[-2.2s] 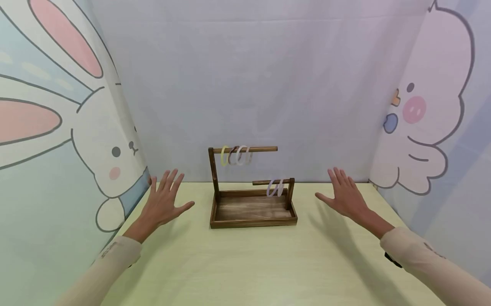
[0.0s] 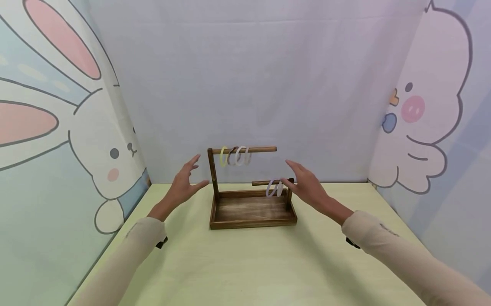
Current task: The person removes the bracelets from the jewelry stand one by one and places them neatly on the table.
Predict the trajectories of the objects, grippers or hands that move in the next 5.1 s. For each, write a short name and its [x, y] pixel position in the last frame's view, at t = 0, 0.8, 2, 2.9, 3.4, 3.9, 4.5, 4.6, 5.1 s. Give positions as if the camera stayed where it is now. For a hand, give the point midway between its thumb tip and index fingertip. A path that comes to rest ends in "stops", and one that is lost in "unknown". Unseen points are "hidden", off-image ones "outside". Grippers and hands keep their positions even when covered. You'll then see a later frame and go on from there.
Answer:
left hand: [202, 169] [209, 161] stops
right hand: [285, 171] [266, 170] [251, 164] [244, 162] [243, 161] [241, 162] [243, 161] [244, 161] [251, 159]

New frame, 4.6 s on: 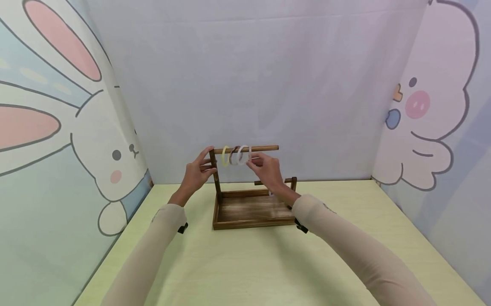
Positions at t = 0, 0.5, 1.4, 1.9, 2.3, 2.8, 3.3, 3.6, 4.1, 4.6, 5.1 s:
translucent pale pink bangle: [249, 156] [253, 155] [265, 154] [270, 154] [273, 154] [281, 155] [284, 160] [281, 166] [265, 177] [253, 189] [240, 207]
right hand: [247, 160] [254, 159] [268, 157] [275, 156] [280, 155] [289, 154] [293, 159] [290, 164] [275, 173] [261, 186] [248, 205]

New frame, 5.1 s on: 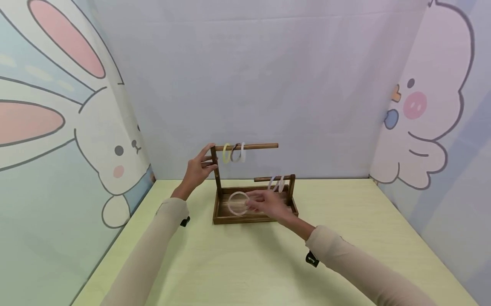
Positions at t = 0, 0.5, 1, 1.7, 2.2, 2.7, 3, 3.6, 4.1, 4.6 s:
translucent pale pink bangle: [239, 203] [230, 217] [222, 228] [220, 233] stops
right hand: [247, 201] [237, 216] [228, 226] [226, 230] [228, 230] [228, 231] [229, 232] [228, 232] [231, 229] [234, 212]

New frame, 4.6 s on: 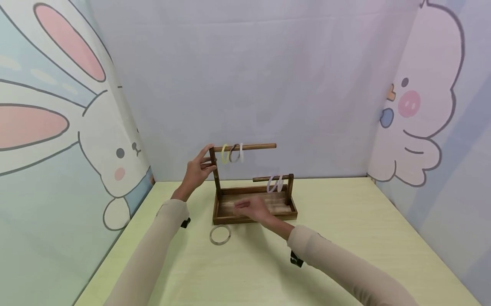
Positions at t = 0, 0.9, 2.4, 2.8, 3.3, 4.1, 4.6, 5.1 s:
right hand: [233, 211] [240, 184] [240, 161] [236, 159] [235, 159] [237, 160] [243, 159] [250, 156]

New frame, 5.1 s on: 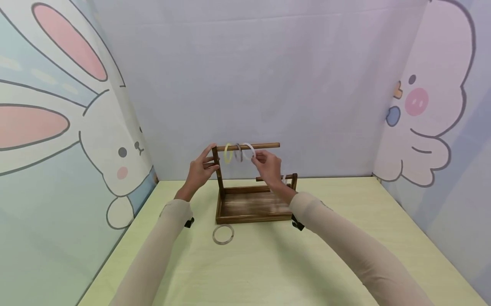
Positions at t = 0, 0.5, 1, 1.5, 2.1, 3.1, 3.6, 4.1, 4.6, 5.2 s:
white bangle: [249, 152] [254, 153] [262, 152] [266, 152] [271, 151] [279, 151] [283, 154] [283, 157] [277, 160] [264, 169]
right hand: [252, 156] [258, 155] [266, 155] [271, 154] [277, 152] [286, 152] [289, 156] [290, 159] [284, 162] [272, 170]

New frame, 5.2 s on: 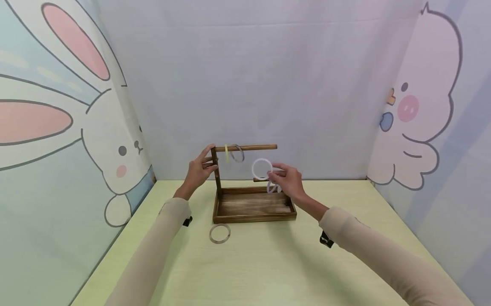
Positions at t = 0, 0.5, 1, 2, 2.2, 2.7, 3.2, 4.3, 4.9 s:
white bangle: [262, 169] [253, 183] [250, 193] [247, 211] [246, 215] [245, 221] [243, 227] [241, 230] [240, 232]
right hand: [270, 170] [262, 184] [258, 194] [254, 211] [254, 214] [252, 220] [249, 224] stops

